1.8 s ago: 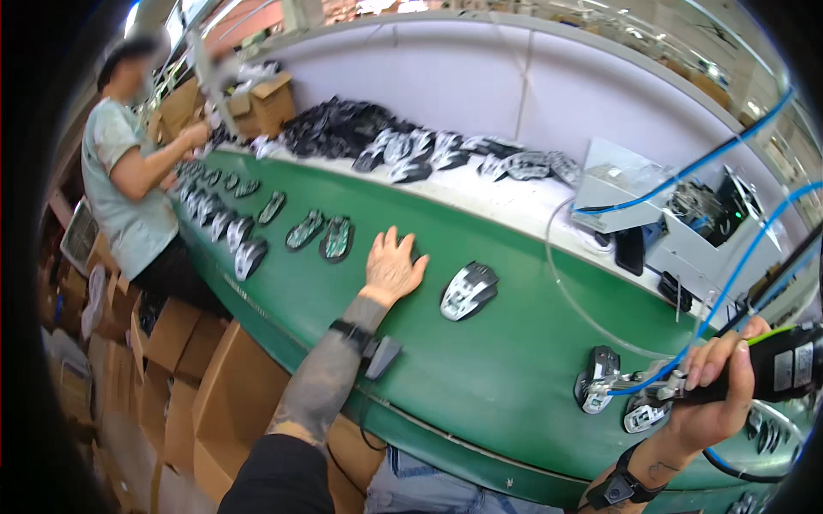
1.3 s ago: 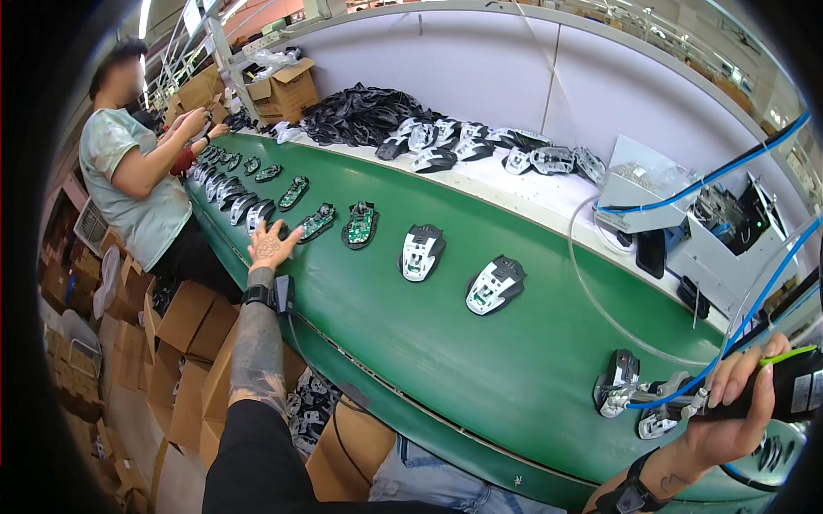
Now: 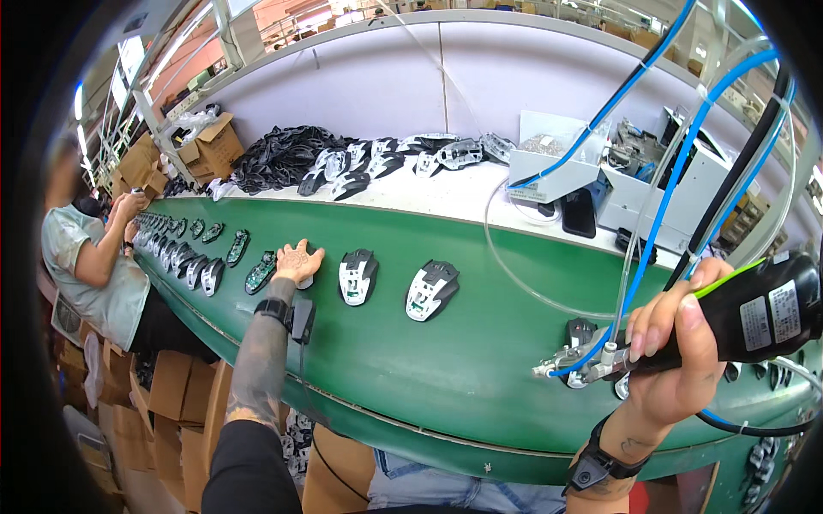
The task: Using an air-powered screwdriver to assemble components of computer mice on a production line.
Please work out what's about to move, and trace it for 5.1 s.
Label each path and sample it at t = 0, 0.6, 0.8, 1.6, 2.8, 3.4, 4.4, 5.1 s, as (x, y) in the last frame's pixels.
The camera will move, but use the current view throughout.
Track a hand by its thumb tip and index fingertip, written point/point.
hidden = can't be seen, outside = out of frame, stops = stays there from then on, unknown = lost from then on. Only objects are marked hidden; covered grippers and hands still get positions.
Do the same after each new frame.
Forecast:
black air-powered screwdriver with green lever: (714, 321) (650, 252) (690, 280) (675, 319) (696, 337) (674, 318) (574, 335) (604, 356)
black and white computer mouse: (432, 290) (431, 284) (467, 318) (476, 345) (472, 338) (475, 353) (419, 304) (417, 307)
left hand: (321, 260)/(302, 246) (452, 299)/(452, 275) (469, 291)/(488, 295) (468, 317)/(498, 303) (461, 304)/(491, 307) (472, 319)/(505, 314) (423, 278)/(447, 261) (427, 281)/(443, 275)
right hand: (698, 294)/(700, 268) (604, 260)/(637, 211) (647, 263)/(665, 270) (691, 283)/(678, 249) (724, 301)/(708, 259) (695, 280)/(680, 244) (647, 301)/(610, 243) (716, 346)/(677, 256)

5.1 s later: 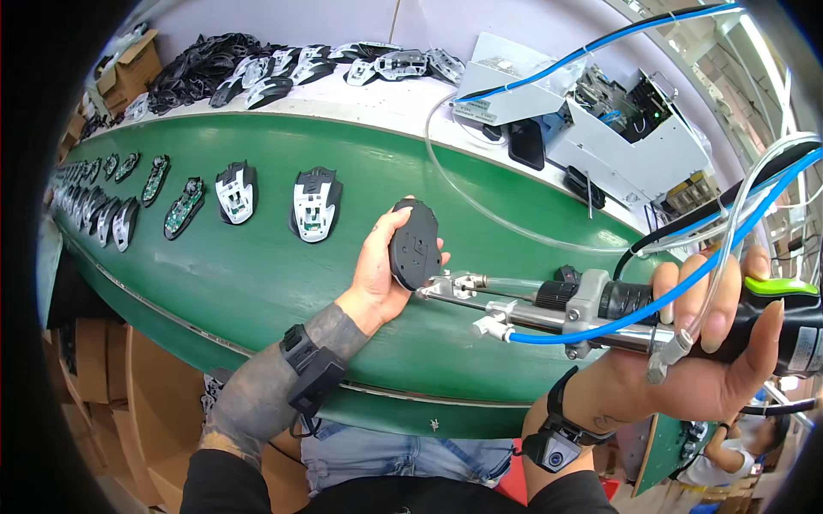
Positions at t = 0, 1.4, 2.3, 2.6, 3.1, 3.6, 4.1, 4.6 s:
black air-powered screwdriver with green lever: (694, 315) (745, 281) (734, 279) (739, 287) (733, 275) (728, 268) (731, 276) (723, 270)
black and white computer mouse: (414, 244) (536, 286) stops
black and white computer mouse: (315, 204) (328, 199) (442, 288) (418, 254) (434, 266) (409, 230) (421, 233) (414, 234)
left hand: (406, 211)/(417, 204) (354, 212)/(330, 170) (435, 256)/(459, 233) (410, 227)/(429, 209) (420, 241)/(448, 210) (438, 261)/(457, 215) (448, 262)/(456, 250) (430, 239)/(427, 216)
right hand: (777, 319)/(763, 255) (789, 264)/(774, 212) (777, 266)/(764, 220) (788, 280)/(776, 237) (778, 265)/(768, 222) (769, 250)/(753, 210) (776, 261)/(758, 214) (759, 252)/(749, 211)

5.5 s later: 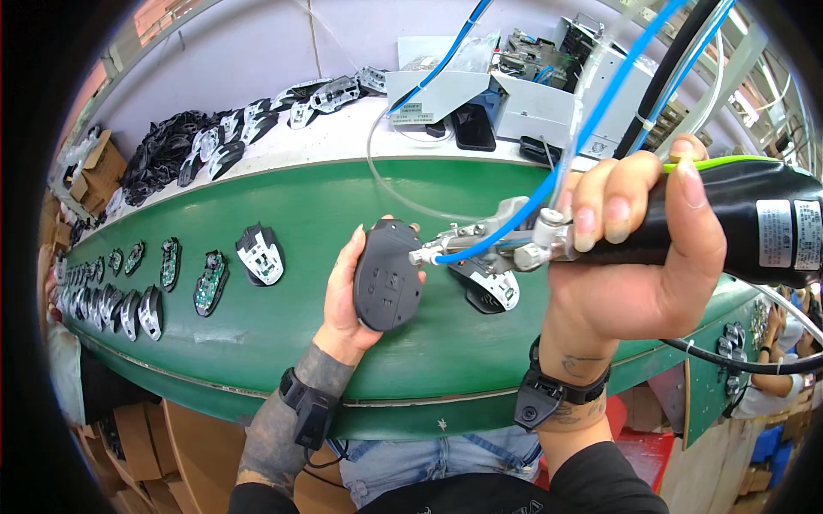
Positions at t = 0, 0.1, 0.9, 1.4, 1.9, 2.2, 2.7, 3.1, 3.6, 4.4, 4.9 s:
black air-powered screwdriver with green lever: (643, 221) (658, 231) (618, 256) (589, 249) (601, 244) (610, 250) (596, 249) (667, 248) (653, 229) (639, 238) (636, 230)
black and white computer mouse: (387, 275) (380, 271) (394, 269) (389, 268) (380, 265) (376, 264) (383, 265) (466, 286) stops
black and white computer mouse: (260, 254) (260, 254) (260, 254) (260, 254) (260, 254) (260, 254) (260, 254) (300, 250) (408, 270) (419, 287) (413, 281)
left hand: (356, 230)/(392, 221) (353, 229)/(386, 222) (374, 237)/(396, 229) (364, 236)/(381, 223) (350, 231)/(371, 215) (345, 230)/(366, 213) (351, 232)/(373, 217) (334, 232)/(295, 211) (367, 237)/(401, 220) (393, 255)/(414, 238) (376, 247)/(406, 225)
right hand: (707, 185)/(673, 135) (726, 198)/(692, 142) (665, 196)/(602, 145) (652, 204)/(591, 153) (656, 192)/(603, 146) (674, 217)/(621, 157) (635, 210)/(596, 163) (717, 220)/(687, 171) (699, 204)/(676, 162) (698, 206)/(666, 166) (685, 208)/(653, 163)

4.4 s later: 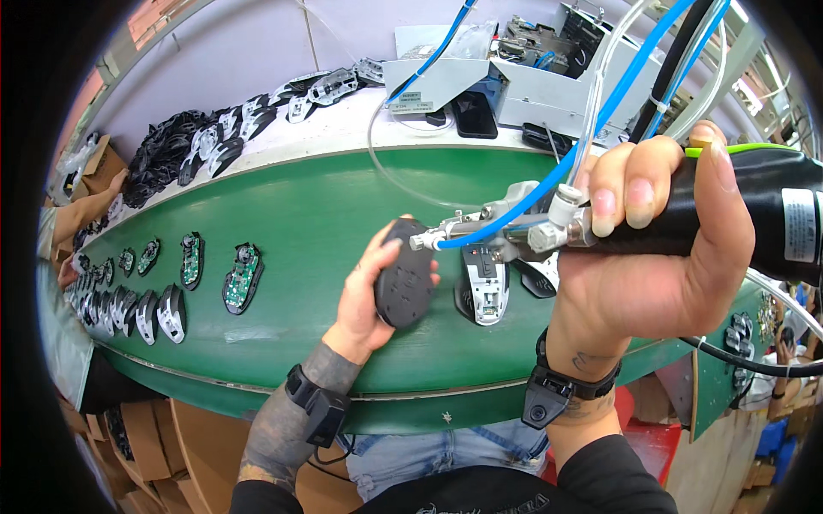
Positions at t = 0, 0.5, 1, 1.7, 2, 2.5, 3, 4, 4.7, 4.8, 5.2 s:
black air-powered screwdriver with green lever: (669, 208) (665, 197) (669, 201) (614, 210) (589, 216) (627, 223) (616, 196) (688, 191) (673, 189) (678, 194) (652, 187)
black and white computer mouse: (404, 274) (394, 266) (385, 260) (366, 247) (370, 245) (391, 253) (406, 263) (440, 270) stops
black and white computer mouse: (171, 314) (171, 314) (171, 314) (171, 314) (171, 314) (171, 314) (171, 314) (271, 255) (267, 280) stops
black and white computer mouse: (145, 316) (145, 316) (145, 316) (145, 316) (145, 316) (145, 316) (145, 316) (145, 316) (145, 316) (130, 333) (200, 247)
left hand: (388, 244)/(413, 226) (369, 235)/(403, 212) (363, 231)/(393, 219) (348, 221)/(381, 204) (346, 221)/(378, 205) (375, 225)/(400, 218) (406, 233)/(403, 215) (300, 266)/(275, 233) (197, 272)/(174, 259) (175, 299)/(150, 289) (238, 238)/(208, 227)
right hand: (733, 169)/(693, 119) (721, 169)/(679, 114) (733, 164)/(694, 118) (647, 132)/(599, 103) (620, 153)/(587, 120) (680, 162)/(612, 110) (625, 147)/(592, 117) (694, 133)/(664, 105) (682, 134)/(655, 104) (682, 133)/(656, 101) (664, 129)/(640, 99)

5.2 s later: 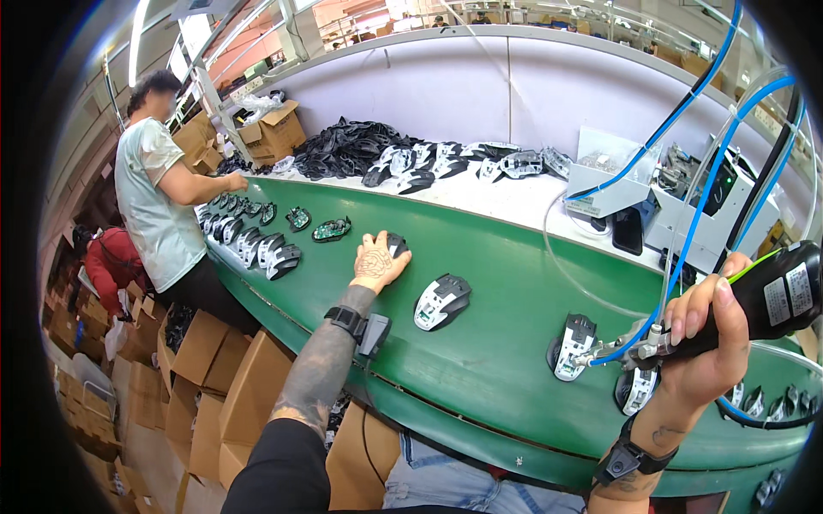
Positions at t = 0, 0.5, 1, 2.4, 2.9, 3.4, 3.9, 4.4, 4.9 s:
black air-powered screwdriver with green lever: (714, 319) (719, 320) (718, 313) (707, 313) (694, 324) (682, 334) (703, 310) (716, 327) (706, 317)
black and white computer mouse: (441, 301) (441, 301) (441, 301) (441, 301) (441, 301) (519, 313) (524, 324) (521, 329) (528, 342)
black and white computer mouse: (390, 249) (400, 264) stops
black and white mouse top shell: (283, 261) (283, 261) (300, 244) (336, 237) (337, 230) stops
left hand: (406, 255)/(382, 233) (365, 248)/(352, 230) (312, 260)/(300, 228) (346, 252)/(349, 226) (401, 226)/(386, 207) (548, 311)/(552, 286) (523, 321)/(545, 296) (516, 303)/(538, 301) (525, 312)/(552, 311)

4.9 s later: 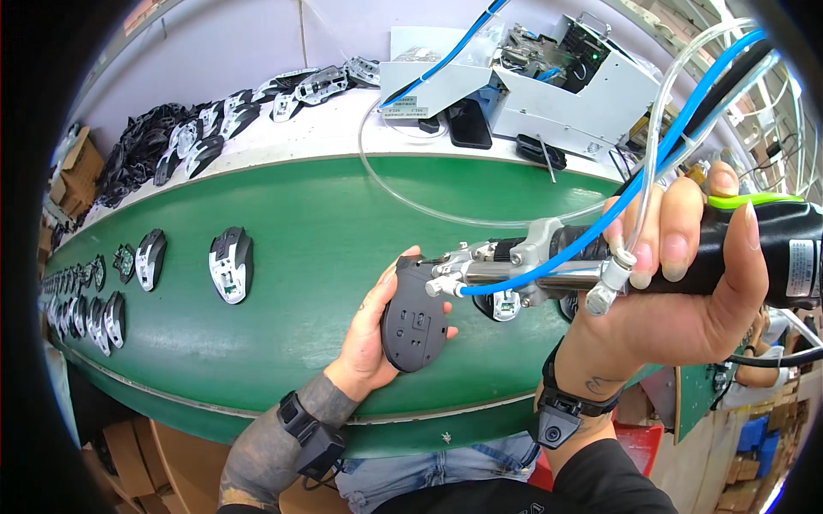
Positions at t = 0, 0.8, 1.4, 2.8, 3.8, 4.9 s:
black air-powered screwdriver with green lever: (688, 254) (665, 282) (648, 305) (587, 367) (724, 264) (715, 269)
black and white computer mouse: (414, 315) (322, 300) (295, 299) (311, 309) (398, 325) (398, 325)
black and white computer mouse: (231, 265) (231, 265) (231, 265) (231, 265) (354, 289) (375, 322)
left hand: (390, 271)/(419, 252) (341, 252)/(369, 230) (326, 247)/(354, 221) (330, 258)/(359, 234) (329, 249)/(369, 228) (359, 283)/(391, 252)
right hand: (752, 227)/(720, 169) (822, 264)/(760, 180) (815, 300)/(738, 123) unknown

